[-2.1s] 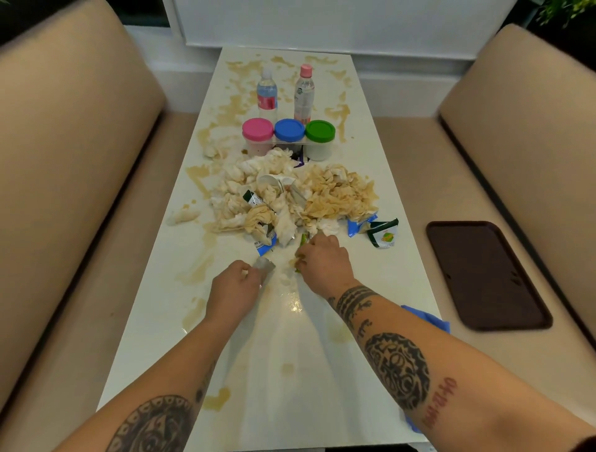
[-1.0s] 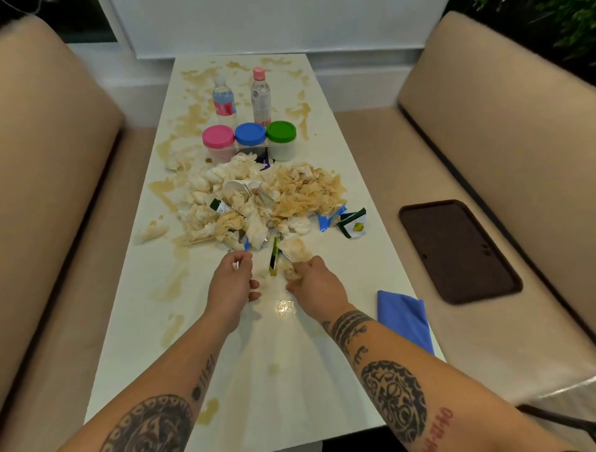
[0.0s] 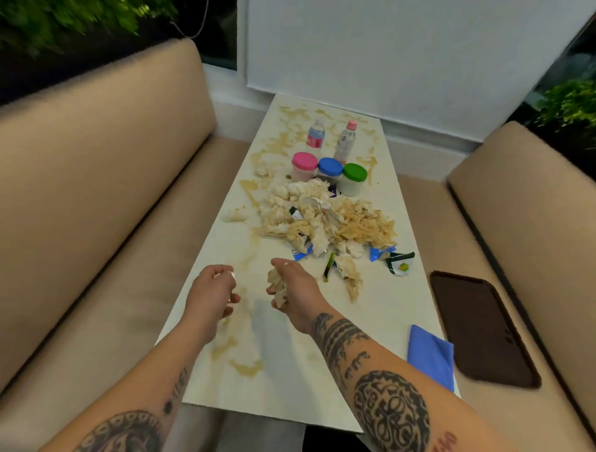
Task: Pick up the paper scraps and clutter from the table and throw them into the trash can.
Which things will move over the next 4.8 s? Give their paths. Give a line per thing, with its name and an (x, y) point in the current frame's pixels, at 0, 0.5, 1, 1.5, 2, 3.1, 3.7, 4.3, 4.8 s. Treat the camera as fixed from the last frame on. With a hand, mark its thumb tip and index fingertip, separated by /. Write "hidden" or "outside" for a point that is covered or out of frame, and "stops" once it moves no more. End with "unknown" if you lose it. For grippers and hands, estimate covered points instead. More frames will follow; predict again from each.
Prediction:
silver foil wrapper: (232, 275) outside outside outside hidden hidden hidden hidden hidden
crumpled yellow-stained tissue: (277, 287) (54, 376) outside outside hidden hidden hidden hidden hidden
green and yellow stick sachet: (329, 267) (329, 267) (329, 267) (329, 267) (329, 267) (329, 267) (329, 267) (331, 258) (297, 251)
small off-white tissue scrap: (346, 267) (346, 267) hidden hidden hidden hidden (347, 260) (382, 265) (387, 262)
left hand: (229, 278)/(235, 270) (1, 396)/(2, 393) outside outside outside (309, 256)/(317, 252) (323, 264)/(326, 261) (323, 265)/(326, 265) (303, 258)/(307, 260)
right hand: (278, 267)/(270, 264) (46, 377)/(38, 365) outside outside outside (349, 269)/(346, 264) (349, 263)/(350, 258) (380, 266)/(387, 265) (339, 268)/(348, 266)

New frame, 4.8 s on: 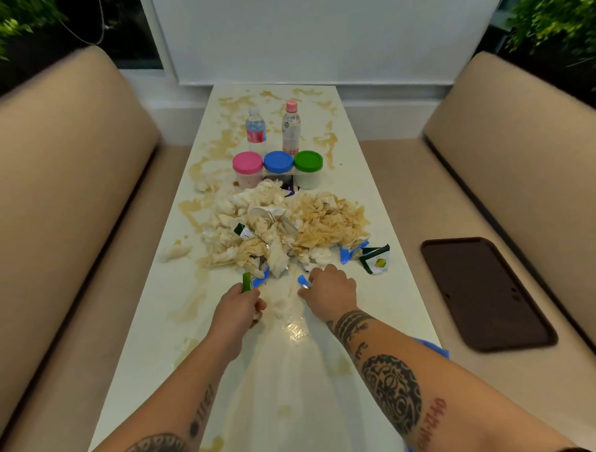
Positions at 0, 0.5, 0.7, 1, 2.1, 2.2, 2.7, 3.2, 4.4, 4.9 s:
green and yellow stick sachet: (247, 282) (285, 282) (321, 279) (337, 297) (282, 311) (278, 307) (218, 277) (224, 281) outside outside
small off-white tissue scrap: (354, 268) (359, 262) hidden hidden (328, 298) (329, 294) hidden hidden (89, 427) outside
small brown-stained tissue scrap: (326, 303) (326, 303) (328, 295) hidden hidden hidden (233, 308) (237, 319) hidden hidden
small blue and silver sachet: (304, 281) (352, 272) (374, 268) (385, 285) hidden hidden hidden hidden (54, 431) outside
long crumpled white tissue: (277, 257) (277, 257) (277, 257) (277, 257) (277, 257) (277, 257) (274, 248) (272, 267) outside outside
left hand: (253, 292)/(259, 292) (299, 293)/(292, 299) (335, 291)/(317, 279) (325, 303)/(322, 298) (270, 313)/(279, 308) (268, 309)/(272, 307) (228, 284)/(235, 280) (236, 282)/(243, 288) outside/(22, 440) outside
right hand: (302, 286)/(315, 278) (338, 266)/(349, 267) (363, 274)/(370, 258) (379, 286)/(373, 277) (319, 296)/(317, 291) (319, 293)/(316, 289) (273, 259)/(282, 255) (285, 267)/(292, 275) (56, 402)/(46, 398) outside

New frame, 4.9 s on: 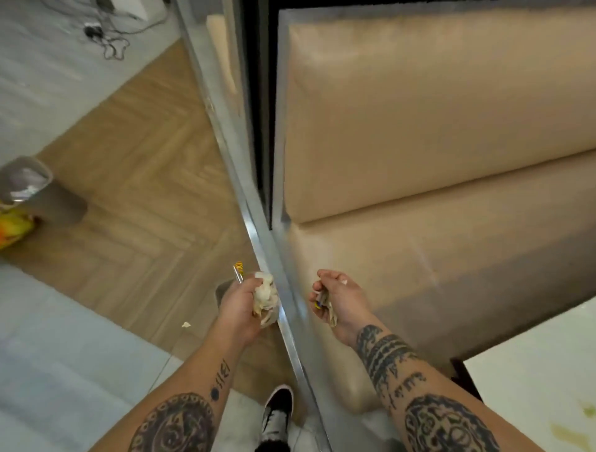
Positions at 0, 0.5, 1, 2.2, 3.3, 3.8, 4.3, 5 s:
green and yellow stick sachet: (238, 271) (217, 302) hidden hidden hidden hidden hidden hidden
small off-white tissue scrap: (331, 314) (267, 319) hidden hidden hidden hidden hidden hidden
long crumpled white tissue: (265, 297) (240, 310) hidden hidden hidden hidden hidden hidden
heap of white crumpled tissues: outside outside outside outside outside outside outside (567, 367)
left hand: (263, 284)/(268, 280) (235, 308)/(236, 300) (240, 316)/(238, 317) outside outside outside outside outside
right hand: (320, 277)/(318, 277) (264, 307)/(260, 301) (277, 315)/(275, 315) outside outside outside outside outside

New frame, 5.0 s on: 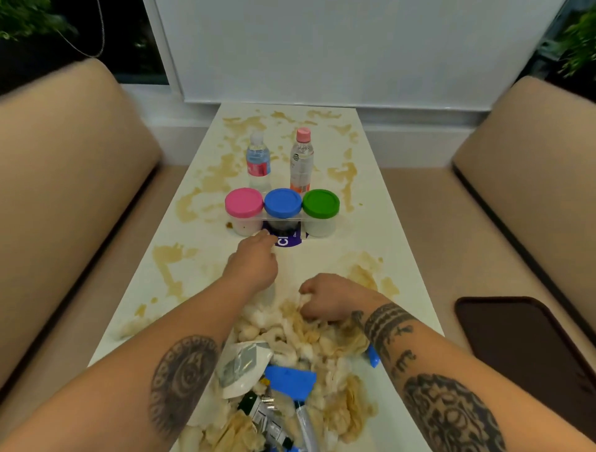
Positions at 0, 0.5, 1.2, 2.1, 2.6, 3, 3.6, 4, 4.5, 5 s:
small oblong tissue wad: (133, 327) (133, 327) (94, 329) (44, 443) outside outside outside hidden hidden hidden
crumpled white tissue ball: hidden hidden hidden (169, 308) outside outside outside hidden hidden hidden
left hand: (267, 256)/(275, 239) (240, 254)/(246, 257) (142, 326)/(134, 313) (61, 416)/(80, 439) outside outside outside outside outside outside
right hand: (304, 307)/(299, 286) (308, 259)/(307, 273) (244, 344)/(241, 335) (163, 308)/(179, 305) outside outside outside outside outside outside

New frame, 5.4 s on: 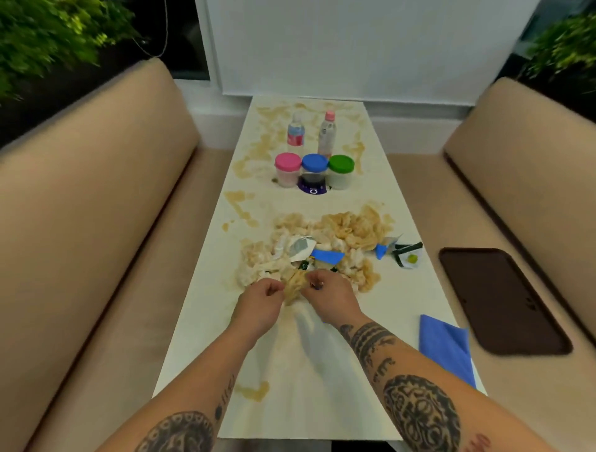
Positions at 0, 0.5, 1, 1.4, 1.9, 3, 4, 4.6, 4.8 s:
crumpled brown-stained napkin: (295, 282) (318, 267) (338, 284) hidden hidden (324, 313) (299, 307) (120, 403) outside
crumpled off-white napkin: hidden hidden (280, 274) (280, 274) (280, 274) (278, 277) (280, 288) (103, 416) outside
left hand: (279, 291)/(287, 288) (267, 280)/(275, 273) (270, 282)/(271, 274) (266, 262)/(258, 268) (213, 272)/(222, 277) (279, 300)/(267, 306) (279, 281)/(283, 286) (82, 399)/(96, 393) outside
right hand: (304, 286)/(306, 274) (322, 266)/(326, 272) (338, 283)/(330, 276) (306, 266)/(307, 279) (276, 327)/(287, 308) (319, 282)/(322, 300) (292, 277)/(297, 277) (93, 391)/(90, 373) outside

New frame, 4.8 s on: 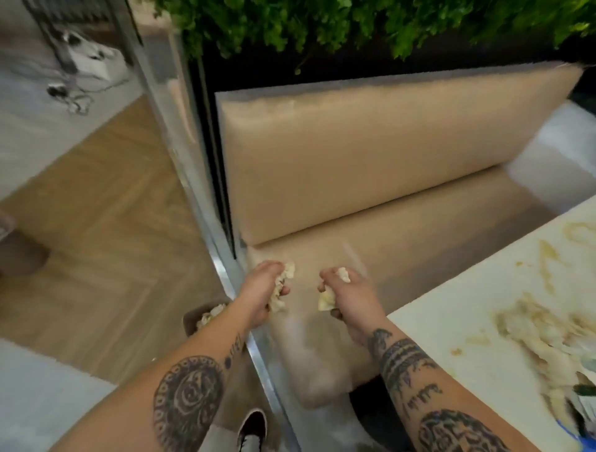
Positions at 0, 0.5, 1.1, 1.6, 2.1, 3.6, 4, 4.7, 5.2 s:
torn blue and silver wrapper: hidden hidden hidden hidden hidden (503, 324) (491, 321) (471, 316) (498, 308)
crumpled brown-stained napkin: (330, 293) (238, 316) hidden hidden hidden hidden hidden hidden hidden
crumpled off-white napkin: (281, 286) (200, 314) hidden hidden hidden hidden hidden hidden hidden
white tissue wad: hidden hidden hidden hidden (552, 359) (552, 359) (552, 359) (550, 355) outside
left hand: (281, 268)/(287, 269) (193, 319)/(197, 308) (195, 321)/(198, 317) (258, 281)/(265, 277) (525, 342)/(542, 353) (539, 350)/(546, 354) (589, 382)/(568, 398) (509, 331)/(508, 340) (547, 327)/(537, 324)
right hand: (323, 271)/(322, 278) (245, 316)/(239, 308) (225, 324)/(230, 326) (284, 285)/(279, 282) outside (574, 406)/(578, 402) (587, 406)/(582, 411) (553, 358)/(552, 358) outside

